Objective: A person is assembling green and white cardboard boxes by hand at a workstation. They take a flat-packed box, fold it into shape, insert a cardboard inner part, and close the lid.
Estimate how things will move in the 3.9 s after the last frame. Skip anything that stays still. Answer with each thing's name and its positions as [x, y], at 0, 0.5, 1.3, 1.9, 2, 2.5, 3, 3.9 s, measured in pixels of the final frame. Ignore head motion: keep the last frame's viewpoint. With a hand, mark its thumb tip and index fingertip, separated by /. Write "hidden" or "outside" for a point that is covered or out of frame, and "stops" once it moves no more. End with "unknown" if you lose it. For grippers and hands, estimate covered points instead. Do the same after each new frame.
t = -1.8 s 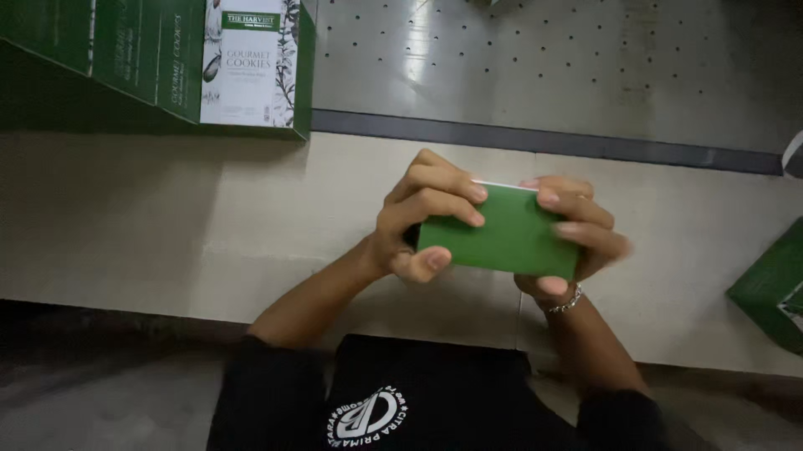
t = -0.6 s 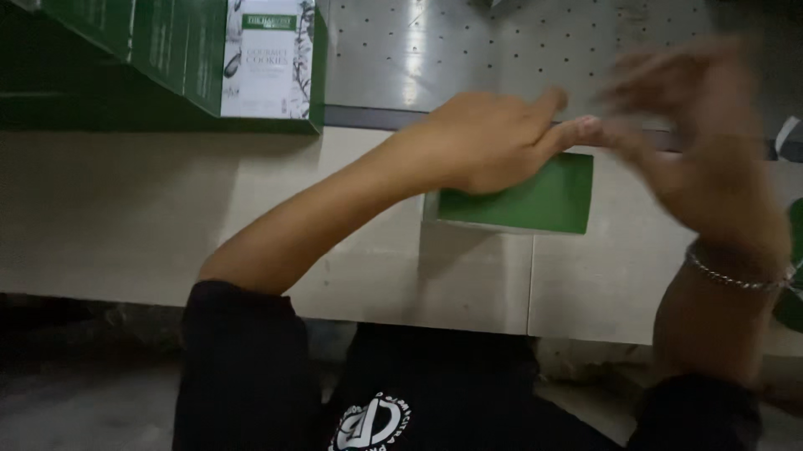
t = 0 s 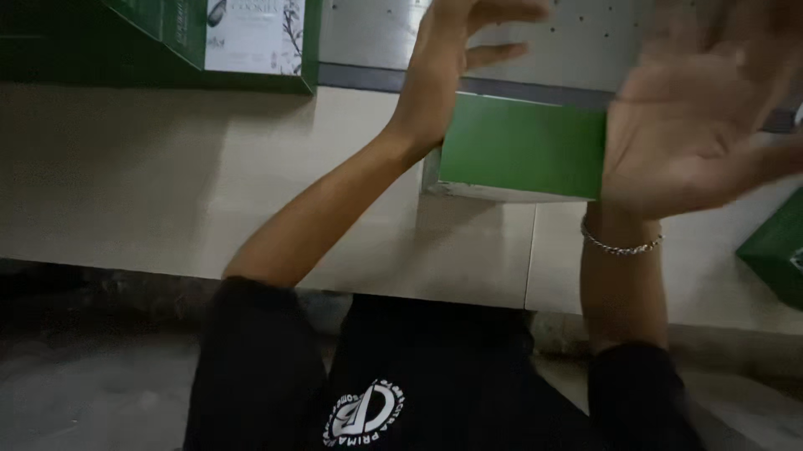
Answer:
green and white cookie box: [521, 148] [517, 158] [506, 162] [506, 131] [499, 134] [511, 158] [509, 152] [474, 154]
left hand: outside [425, 100]/[471, 76] [396, 122]/[438, 73] [448, 177]/[425, 91] [433, 195]/[421, 107] [420, 207]/[557, 124] [414, 162]/[452, 53] [373, 14]/outside
right hand: outside/[801, 3] [521, 121]/[511, 76] [596, 146]/[548, 83] [513, 243]/[561, 171] [499, 243]/[534, 190] [620, 257]/[572, 121] [584, 209]/[567, 89] unknown

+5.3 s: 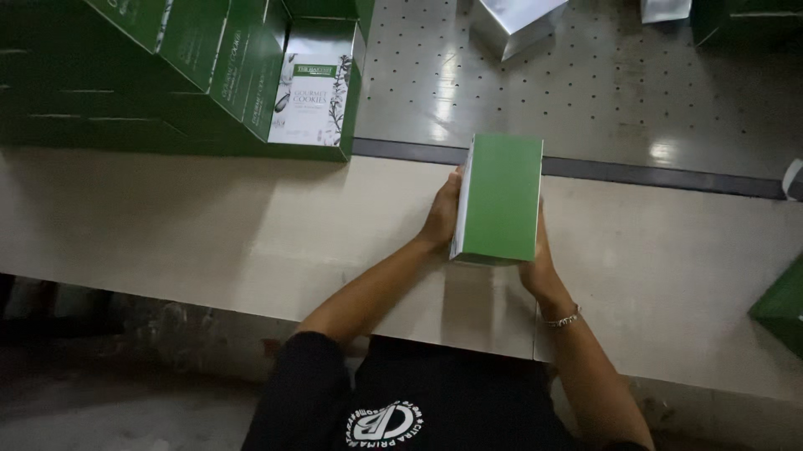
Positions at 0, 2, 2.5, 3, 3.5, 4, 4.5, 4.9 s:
green and white cookie box: [499, 198] [739, 128] [493, 130] [408, 131] [294, 69] [283, 66] [285, 66] [288, 70]
taped brown cardboard block: hidden [486, 236] [506, 234] stops
left hand: [454, 184]/[490, 176] [501, 277]/[477, 209] [420, 194]/[381, 132] [407, 196]/[401, 171] [338, 139]/[331, 124] [325, 132]/[312, 113] [322, 143]/[305, 118] [317, 149]/[307, 127]
right hand: [507, 248]/[518, 187] [644, 238]/[650, 269] [524, 159]/[529, 98] [493, 152]/[517, 102] [510, 170]/[521, 156] [506, 167]/[517, 155] [518, 162]/[518, 155] [550, 156]/[536, 154]

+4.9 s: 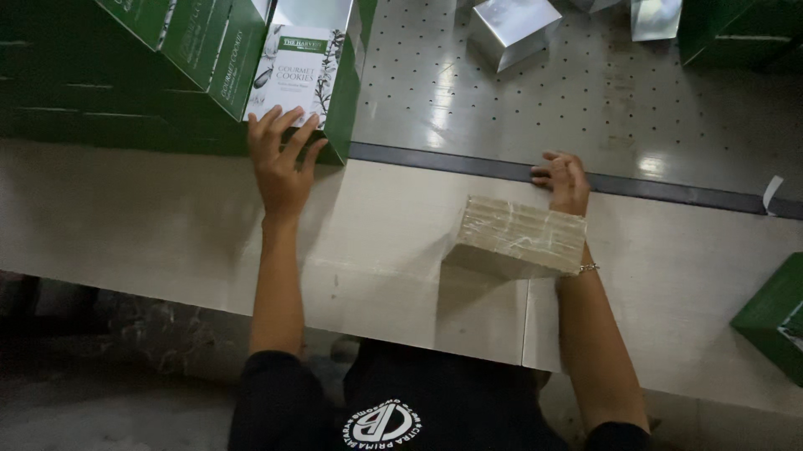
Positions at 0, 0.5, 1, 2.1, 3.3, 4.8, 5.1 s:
taped brown cardboard block: [518, 238] [518, 238] [518, 238] [518, 238] [461, 161] stops
silver cardboard insert: [516, 30] [516, 30] [516, 30] [516, 30] [558, 79] [542, 240] [542, 247]
left hand: [327, 147]/[319, 124] [327, 145]/[319, 122] [338, 156]/[307, 121] [385, 227]/[324, 160] [423, 224]/[391, 185] [519, 277]/[530, 218] [519, 279]/[512, 197]
right hand: [562, 162]/[548, 161] [548, 166]/[542, 164] [544, 167]/[540, 163] [583, 169]/[550, 162] [569, 126]/[579, 129] [572, 265]/[536, 268] [569, 271]/[528, 272]

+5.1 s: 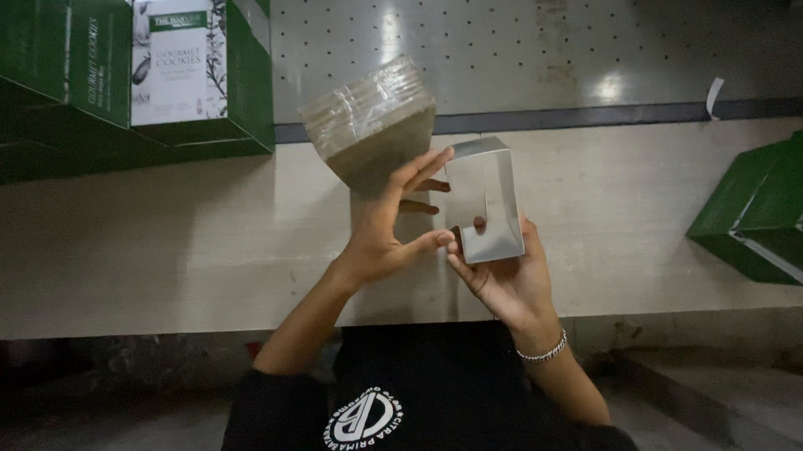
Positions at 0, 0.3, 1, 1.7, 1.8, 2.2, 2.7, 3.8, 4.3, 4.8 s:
taped brown cardboard block: [373, 125] [373, 125] [442, 161] [490, 172] [479, 164] [386, 152] [396, 134] stops
silver cardboard insert: [484, 202] [483, 203] [581, 103] [458, 210] [457, 207] [411, 193] stops
green and white cookie box: hidden hidden hidden hidden outside outside outside [528, 211] [519, 203] [514, 200]
left hand: [458, 243]/[437, 156] [454, 254]/[438, 175] [438, 205]/[407, 132] [447, 235]/[434, 173] [447, 231]/[426, 179] [409, 215]/[378, 185] [341, 225]/[308, 212] [503, 259]/[508, 203] [490, 242]/[490, 177] [484, 237]/[488, 180]
right hand: [518, 220]/[478, 230] [520, 226]/[476, 230] [587, 160]/[637, 149] [467, 217]/[476, 196] [481, 222]/[497, 175] outside outside [497, 274]/[507, 263] [498, 251]/[503, 244] [495, 254]/[495, 234]

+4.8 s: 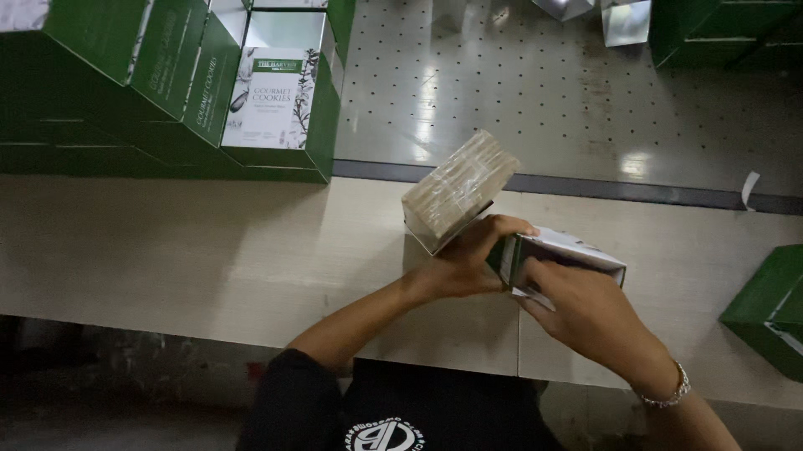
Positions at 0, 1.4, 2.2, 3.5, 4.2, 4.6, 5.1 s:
green and white cookie box: [555, 261] [552, 256] [557, 264] [544, 284] [547, 284] [544, 278] [535, 281]
left hand: [523, 292]/[535, 239] [524, 293]/[518, 248] [519, 303]/[521, 244] [511, 318]/[516, 242] [516, 313]/[514, 238] [512, 309]/[507, 235] [514, 313]/[521, 239]
right hand: [531, 310]/[534, 291] [528, 310]/[525, 294] [531, 318]/[526, 298] [531, 330]/[516, 310] [523, 328]/[530, 321] [517, 321]/[529, 310] [536, 323]/[528, 318]

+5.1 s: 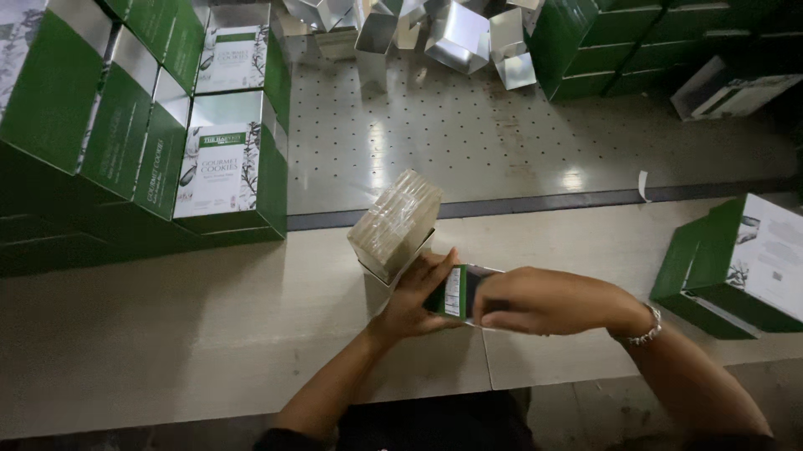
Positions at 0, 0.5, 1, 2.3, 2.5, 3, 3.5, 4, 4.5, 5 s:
green and white cookie box: [479, 293] [483, 290] [494, 292] [491, 309] [487, 302] [486, 309] [486, 317] [488, 307] stops
left hand: [470, 328]/[460, 258] [467, 324]/[453, 257] [472, 325]/[459, 258] [471, 342]/[469, 262] [469, 340]/[469, 262] [476, 356]/[472, 272] [470, 353]/[468, 275] [476, 346]/[470, 272] [476, 345]/[468, 276] [469, 344]/[456, 266]
right hand: [482, 328]/[476, 326] [485, 334]/[480, 318] [476, 338]/[480, 328] [492, 341]/[493, 334] [495, 335]/[487, 324] [479, 344]/[476, 344] [470, 342]/[474, 348] [492, 336]/[480, 321] [492, 347]/[467, 335] [526, 348]/[525, 334]

